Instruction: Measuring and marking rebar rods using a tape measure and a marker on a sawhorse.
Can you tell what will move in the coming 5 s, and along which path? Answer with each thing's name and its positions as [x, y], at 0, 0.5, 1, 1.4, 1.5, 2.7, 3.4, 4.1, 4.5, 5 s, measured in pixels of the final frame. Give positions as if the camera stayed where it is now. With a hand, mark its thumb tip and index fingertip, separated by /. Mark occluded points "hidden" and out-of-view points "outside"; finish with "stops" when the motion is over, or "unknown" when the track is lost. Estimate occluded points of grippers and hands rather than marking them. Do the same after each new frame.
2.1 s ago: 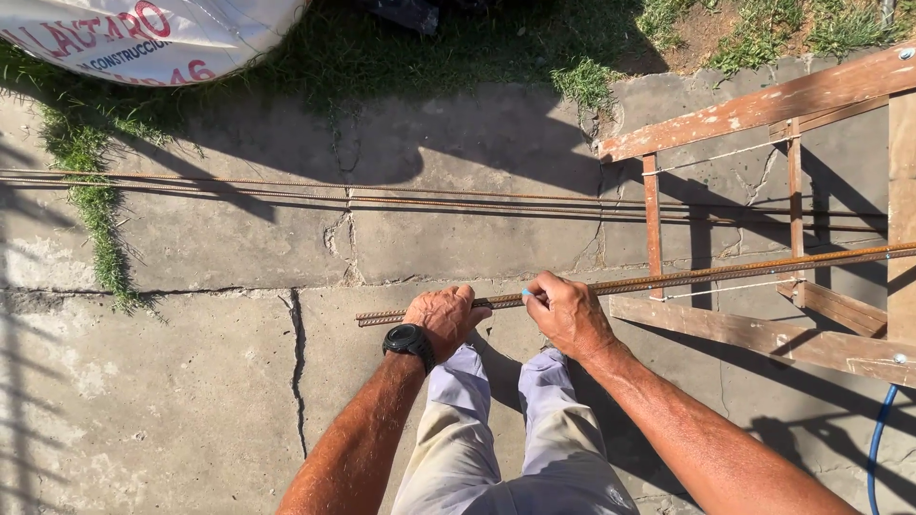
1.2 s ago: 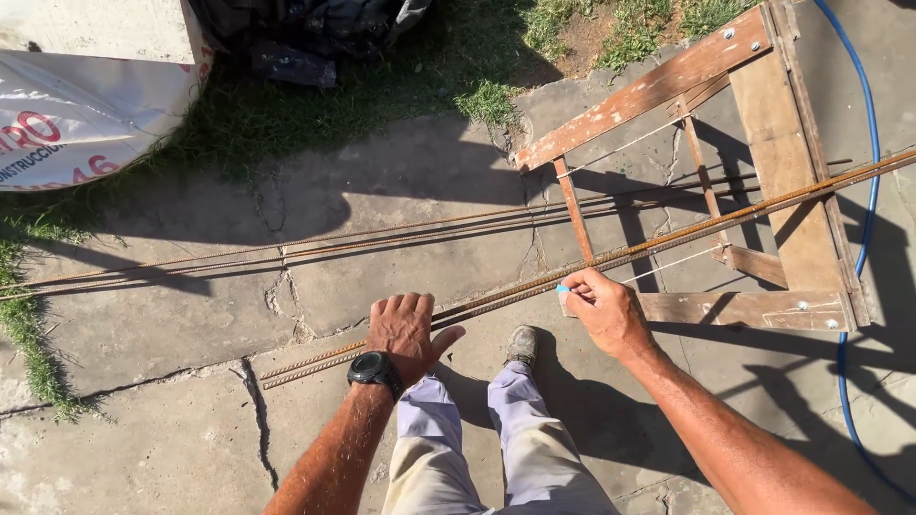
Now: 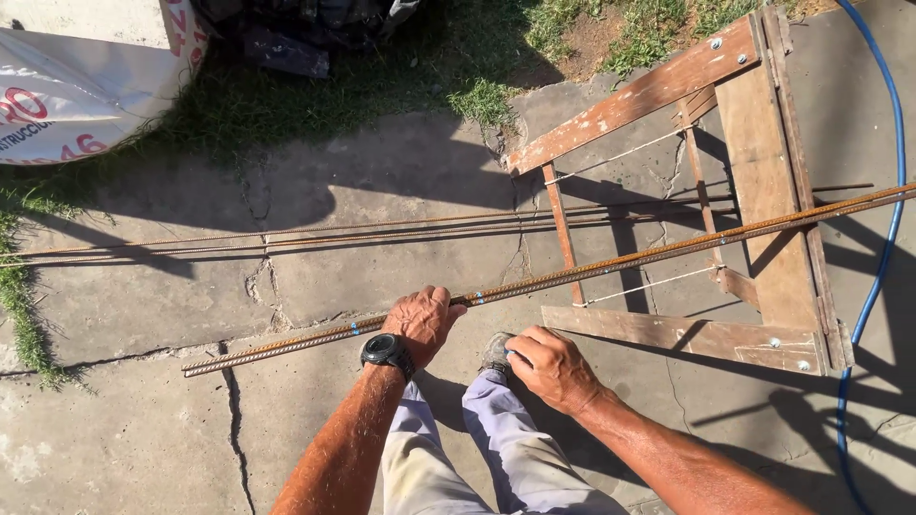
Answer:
small blue chalk piece: [510, 353] [619, 260] [611, 265] [639, 330] [668, 332] [755, 280] [897, 208] [848, 196] [853, 229] outside
left hand: [463, 310]/[440, 312] [463, 314]/[441, 313] [462, 315]/[442, 315] [457, 317]/[438, 322] [455, 318]/[438, 324] [440, 317]/[421, 320] [819, 233]/[790, 212] [831, 210]/[793, 225] [826, 212]/[788, 228] [820, 215]/[778, 231]
right hand: [518, 352]/[510, 347] [625, 263]/[620, 256] [618, 267]/[612, 265] [640, 338]/[641, 334] [670, 336]/[671, 331] [764, 285]/[764, 282] [909, 214]/[899, 205] [853, 196]/[852, 197] [861, 226]/[855, 228] outside

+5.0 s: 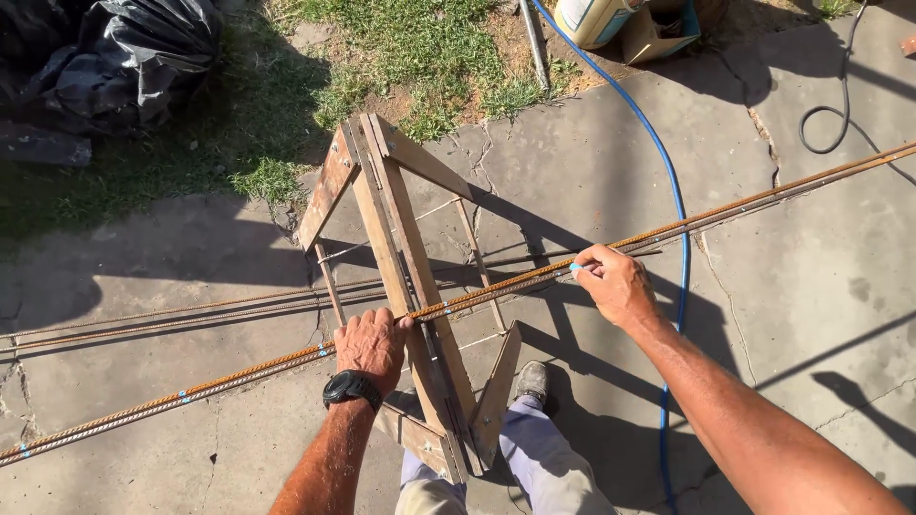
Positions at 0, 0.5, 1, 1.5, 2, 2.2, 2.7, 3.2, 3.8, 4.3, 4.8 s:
small blue chalk piece: [575, 267] [563, 267] [646, 311] [683, 223] [666, 218] [674, 236] [761, 195] [750, 198] [870, 232] [876, 163] [860, 160]
left hand: [409, 317]/[387, 333] [408, 316]/[387, 333] [402, 322]/[386, 330] [635, 249]/[610, 235] [645, 237]/[620, 251] [641, 240]/[617, 254] [630, 241]/[614, 256] [626, 242]/[610, 259] [651, 224]/[629, 244] [834, 172]/[799, 185] [813, 181]/[789, 197]
right hand: [580, 273]/[576, 265] [568, 264]/[565, 266] [650, 312]/[651, 310] [690, 227]/[685, 219] [668, 221]/[670, 221] [678, 236]/[679, 237] [765, 198]/[763, 195] [753, 201]/[753, 198] [873, 235]/[873, 236] [883, 167]/[875, 162] [863, 161]/[861, 157]

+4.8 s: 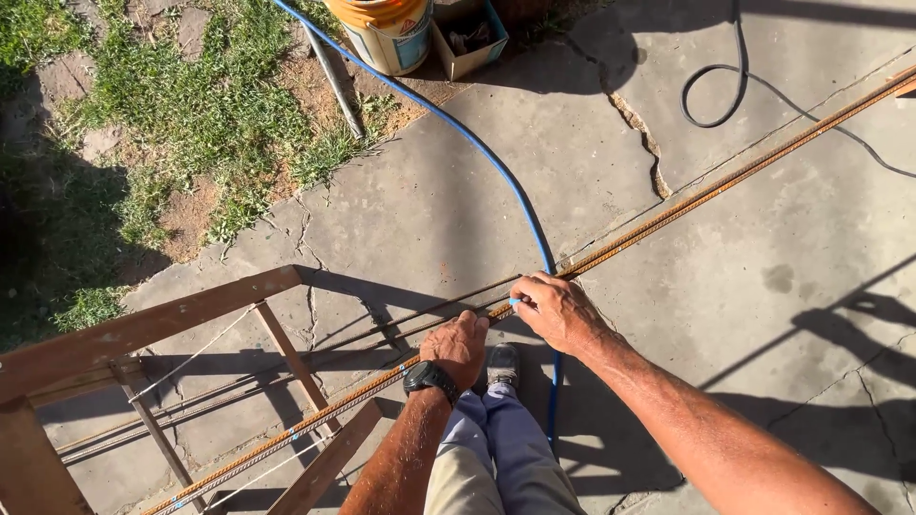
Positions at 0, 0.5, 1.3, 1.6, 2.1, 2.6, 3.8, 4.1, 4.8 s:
small blue chalk piece: [514, 302] [510, 300] [667, 260] [649, 222] [628, 227] [635, 258] [730, 175] [762, 227] [830, 118]
left hand: [485, 320]/[474, 334] [484, 320]/[475, 333] [531, 287]/[508, 298] [599, 251]/[577, 264] [599, 254]/[583, 268] [596, 253]/[582, 270] [688, 205]/[669, 220] [686, 204]/[669, 220] [680, 206]/[667, 225]
right hand: [518, 302]/[515, 298] [518, 301]/[509, 300] [669, 267]/[666, 257] [660, 227]/[652, 221] [633, 226]/[631, 226] [641, 258]/[636, 256] [739, 174]/[733, 175] [770, 219]/[759, 215] [839, 119]/[836, 117]

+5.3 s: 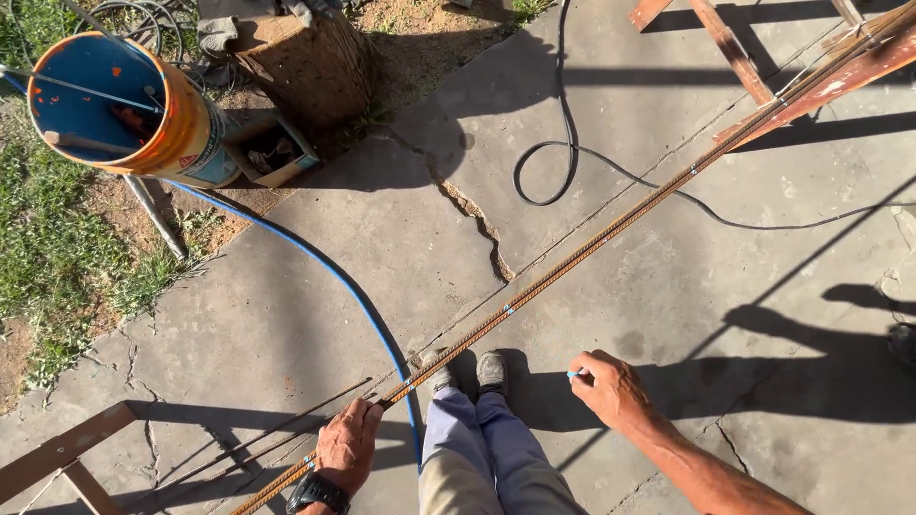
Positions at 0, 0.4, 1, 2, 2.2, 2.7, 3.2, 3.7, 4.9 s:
small blue chalk piece: [572, 373] [642, 354] [644, 227] [628, 242] [682, 235] [714, 157] [796, 193] [871, 80] outside
left hand: [378, 405]/[379, 420] [407, 364]/[387, 369] [598, 258]/[581, 268] [594, 254]/[583, 268] [587, 255]/[581, 270] [589, 253]/[582, 271] [583, 253]/[576, 268] [712, 159]/[659, 167] [778, 120]/[752, 137]
right hand: [581, 379]/[578, 377] [645, 362]/[645, 351] [654, 234]/[646, 229] [636, 241]/[633, 244] [687, 237]/[684, 232] [723, 160]/[719, 159] [801, 195]/[795, 195] [890, 85]/[879, 90] outside

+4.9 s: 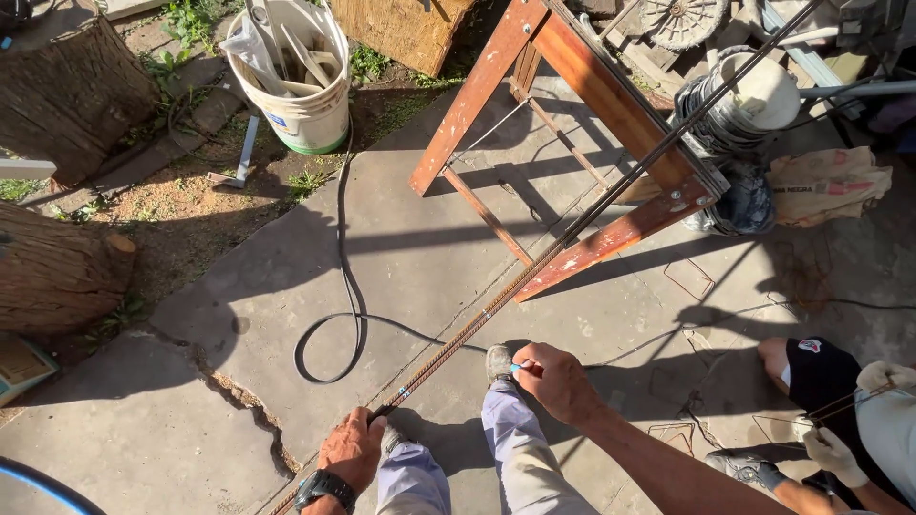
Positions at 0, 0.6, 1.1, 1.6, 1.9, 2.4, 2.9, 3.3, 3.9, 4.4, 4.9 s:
small blue chalk piece: [515, 368] [562, 272] [489, 301] [544, 299] [614, 213] [618, 197] [586, 217] [568, 226] hidden hidden [648, 167]
left hand: [380, 415]/[373, 423] [486, 335]/[463, 330] [481, 332]/[465, 338] [483, 325]/[468, 331] [580, 273]/[575, 271] [710, 235]/[706, 242] [553, 265]/[524, 268] [552, 266]/[531, 274] stops
right hand: [521, 374]/[520, 371] [568, 274]/[564, 269] [493, 299]/[493, 298] [549, 297]/[549, 294] [617, 216]/[614, 218] [623, 198]/[620, 198] [593, 217]/[584, 214] [572, 224]/[566, 224] [564, 228]/[569, 230] [604, 263]/[604, 261] [653, 167]/[648, 164]

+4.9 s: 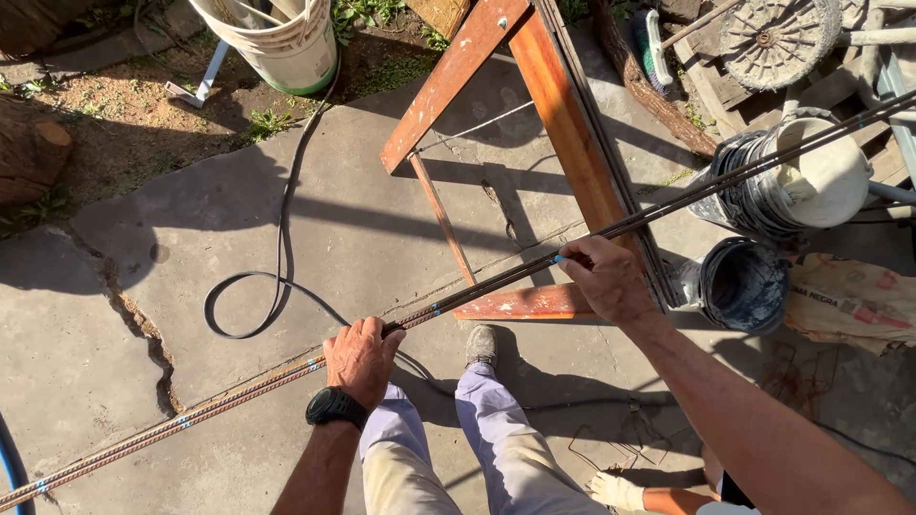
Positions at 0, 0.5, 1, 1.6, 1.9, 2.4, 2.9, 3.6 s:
small blue chalk piece: [560, 259] [548, 250] [584, 338] [701, 407] [724, 395] [701, 208] [664, 201] [672, 250]
left hand: [405, 334]/[383, 334] [404, 333]/[383, 335] [398, 334]/[381, 338] [431, 371]/[417, 364] [507, 397]/[496, 380] [624, 271]/[624, 239] [610, 238]/[607, 224] [620, 235]/[613, 214]
right hand: [564, 261]/[563, 254] [548, 252]/[550, 252] [590, 343]/[590, 345] [703, 411]/[703, 412] [727, 396]/[725, 397] [703, 212]/[699, 211] [668, 204]/[667, 200] [671, 252]/[676, 248]

